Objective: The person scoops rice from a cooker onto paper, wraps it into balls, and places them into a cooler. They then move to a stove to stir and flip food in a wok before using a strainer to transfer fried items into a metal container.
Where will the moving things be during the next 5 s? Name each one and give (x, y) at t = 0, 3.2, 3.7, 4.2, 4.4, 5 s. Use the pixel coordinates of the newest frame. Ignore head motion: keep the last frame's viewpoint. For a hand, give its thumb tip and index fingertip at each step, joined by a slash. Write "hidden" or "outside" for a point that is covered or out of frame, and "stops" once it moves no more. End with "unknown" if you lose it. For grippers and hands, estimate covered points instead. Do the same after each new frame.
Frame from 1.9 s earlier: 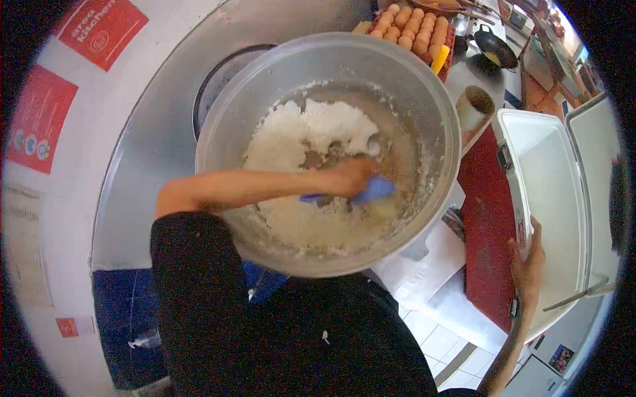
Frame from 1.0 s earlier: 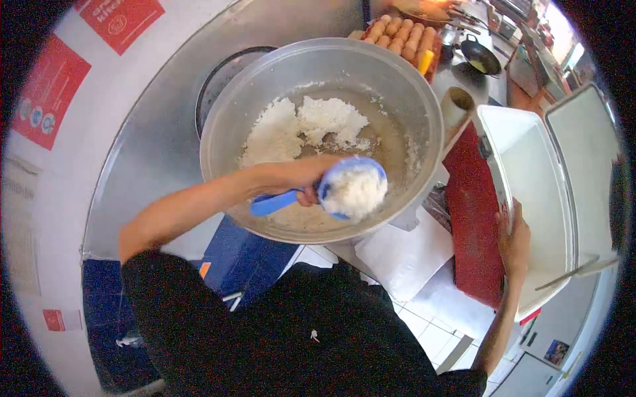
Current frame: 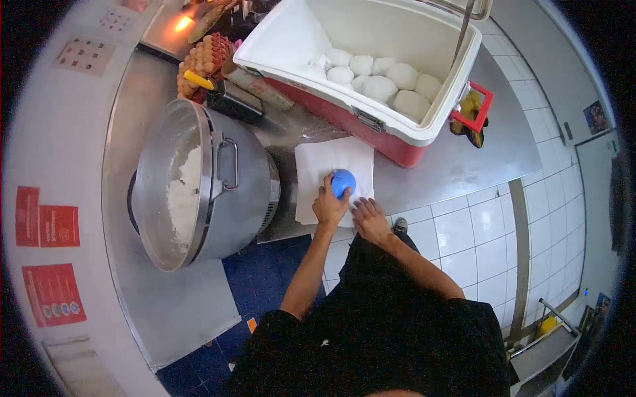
left hand: (348, 189)/(331, 175) (557, 106)/(557, 108) (529, 86)/(525, 91) outside outside outside
right hand: (357, 220)/(355, 211) (514, 10)/(512, 12) (521, 38)/(522, 42) outside outside outside

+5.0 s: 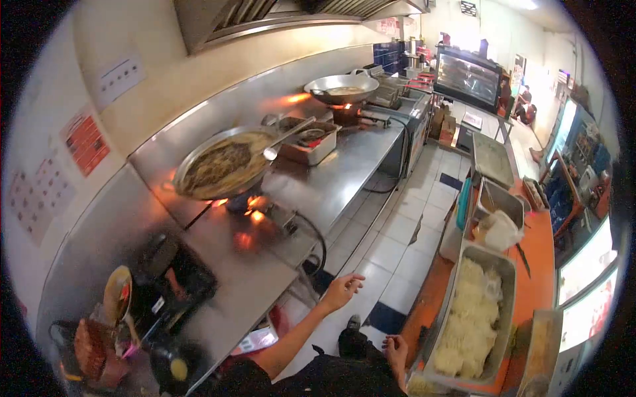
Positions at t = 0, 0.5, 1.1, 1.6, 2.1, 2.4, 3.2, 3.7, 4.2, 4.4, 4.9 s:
small fine-mesh strainer with wire handle: (311, 134) (311, 134) (311, 134) (305, 141) (336, 84) (367, 88) (344, 89) (331, 96) (343, 91) (348, 85) (368, 87)
left hand: (358, 282)/(362, 280) (356, 169)/(361, 172) (333, 131)/(338, 129) (343, 145)/(345, 154) (360, 82)/(357, 86) (371, 77)/(368, 76) (355, 82)/(352, 82) (345, 85)/(340, 86) (353, 81)/(348, 81) (360, 74)/(355, 73) (372, 79)/(370, 77)
right hand: (391, 336)/(388, 337) (406, 173)/(405, 175) (423, 150)/(422, 152) (398, 120)/(398, 122) (401, 124)/(402, 127) (423, 138)/(424, 140) (435, 154)/(435, 155) (397, 123)/(398, 126) (389, 123)/(391, 126) stops

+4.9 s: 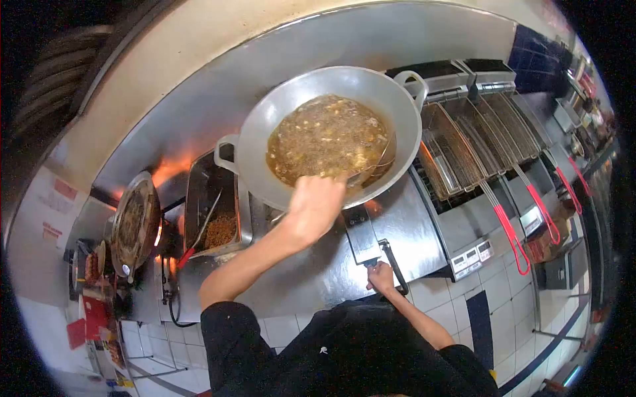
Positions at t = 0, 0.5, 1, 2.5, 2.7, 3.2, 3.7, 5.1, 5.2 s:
small fine-mesh strainer with wire handle: (376, 162) (345, 130) (351, 162) (352, 150) (343, 157) (358, 145) (293, 160) (324, 141) (321, 146)
left hand: (329, 192)/(340, 174) (291, 165)/(295, 150) (305, 186)/(311, 176) (308, 186)/(306, 172) (295, 195)/(294, 179) (310, 180)/(309, 174) (240, 194)/(246, 181) (285, 183)/(277, 179) (284, 198)/(276, 190)
right hand: (369, 266)/(373, 272) (369, 266)/(374, 274) (363, 268)/(370, 272) (369, 266)/(374, 270) (369, 266)/(374, 270) (369, 268)/(375, 269) (366, 269)/(372, 270) (432, 311)/(430, 313) (430, 310)/(428, 311)

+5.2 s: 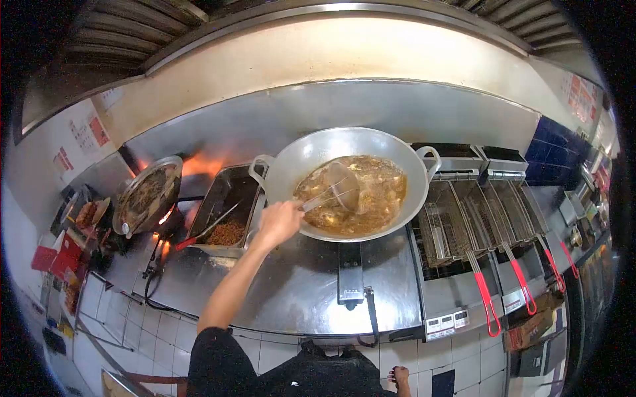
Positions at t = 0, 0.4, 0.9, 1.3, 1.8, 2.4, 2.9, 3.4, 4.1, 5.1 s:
small fine-mesh strainer with wire handle: (343, 186) (320, 199) (256, 206) (215, 218) (225, 218) (127, 173) (92, 177) (100, 180) (112, 186) (114, 217)
large skimmer with thick metal handle: hidden hidden (142, 219) (142, 219) (142, 219) (142, 219) (139, 213) (133, 214) (131, 212) (139, 207)
left hand: (301, 216)/(296, 209) (297, 265)/(296, 262) (238, 269)/(238, 266) (213, 269)/(220, 274) (229, 269)/(239, 275) (133, 227)/(144, 239) (98, 212)/(106, 219) (97, 209)/(102, 219) (103, 204)/(103, 210) (100, 239)/(105, 237)
right hand: (394, 368)/(392, 369) (373, 377)/(371, 378) (333, 357)/(332, 359) (321, 354)/(321, 357) (316, 352)/(316, 357) (193, 305)/(197, 312) (124, 222)/(124, 229) (116, 236)/(117, 236) (109, 241)/(111, 241) (115, 232)/(118, 232)

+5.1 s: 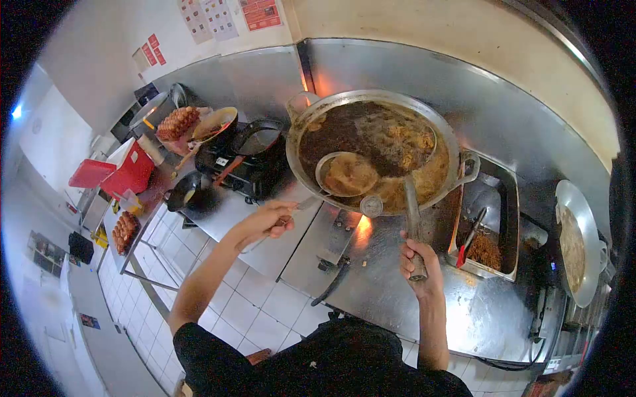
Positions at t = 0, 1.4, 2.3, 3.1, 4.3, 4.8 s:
small fine-mesh strainer with wire handle: (347, 175) (438, 171) (376, 107) (342, 133) (504, 242) (512, 245)
large skimmer with thick metal handle: (407, 177) (383, 194) (382, 191) (385, 182) (388, 194) (388, 194)
left hand: (290, 211)/(299, 205) (410, 190)/(412, 190) (384, 115)/(387, 116) (316, 185)/(318, 181) (471, 287)/(479, 269) (472, 290)/(481, 274)
right hand: (413, 240)/(404, 234) (414, 262)/(409, 262) (400, 257)/(389, 251) (404, 239)/(391, 236) (466, 378)/(462, 374) (469, 363)/(465, 361)

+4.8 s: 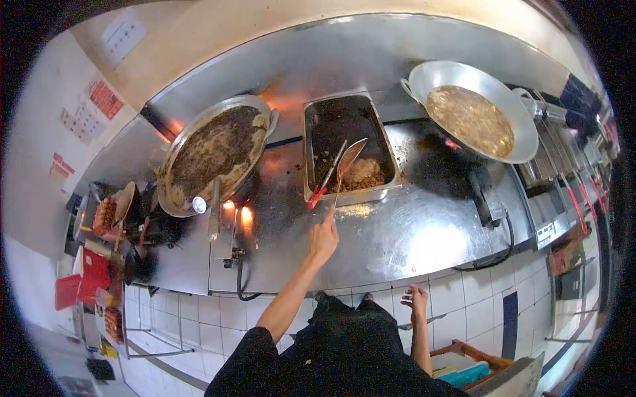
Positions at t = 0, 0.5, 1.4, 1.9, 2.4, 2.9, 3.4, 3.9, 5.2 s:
small fine-mesh strainer with wire handle: (351, 158) (206, 95) (162, 198) (161, 194) (165, 167) (183, 140) (168, 151) (174, 181) (172, 175)
large skimmer with thick metal handle: (217, 189) (217, 189) (210, 171) (214, 172) (216, 171) (217, 172) (233, 163) (234, 138) (221, 172)
left hand: (333, 221)/(331, 202) (213, 189)/(205, 162) (168, 223)/(173, 221) (167, 216)/(169, 215) (172, 181)/(173, 180) (187, 152)/(190, 149) (158, 180)/(162, 180) (139, 215)/(149, 207) (147, 219)/(156, 215)
right hand: (413, 286)/(410, 287) (293, 256)/(290, 267) (207, 227)/(206, 228) (206, 224)/(205, 226) (208, 221)/(205, 223) (211, 217)/(208, 221) (254, 173)/(249, 183) (259, 98)/(260, 108) (218, 194)/(222, 201)

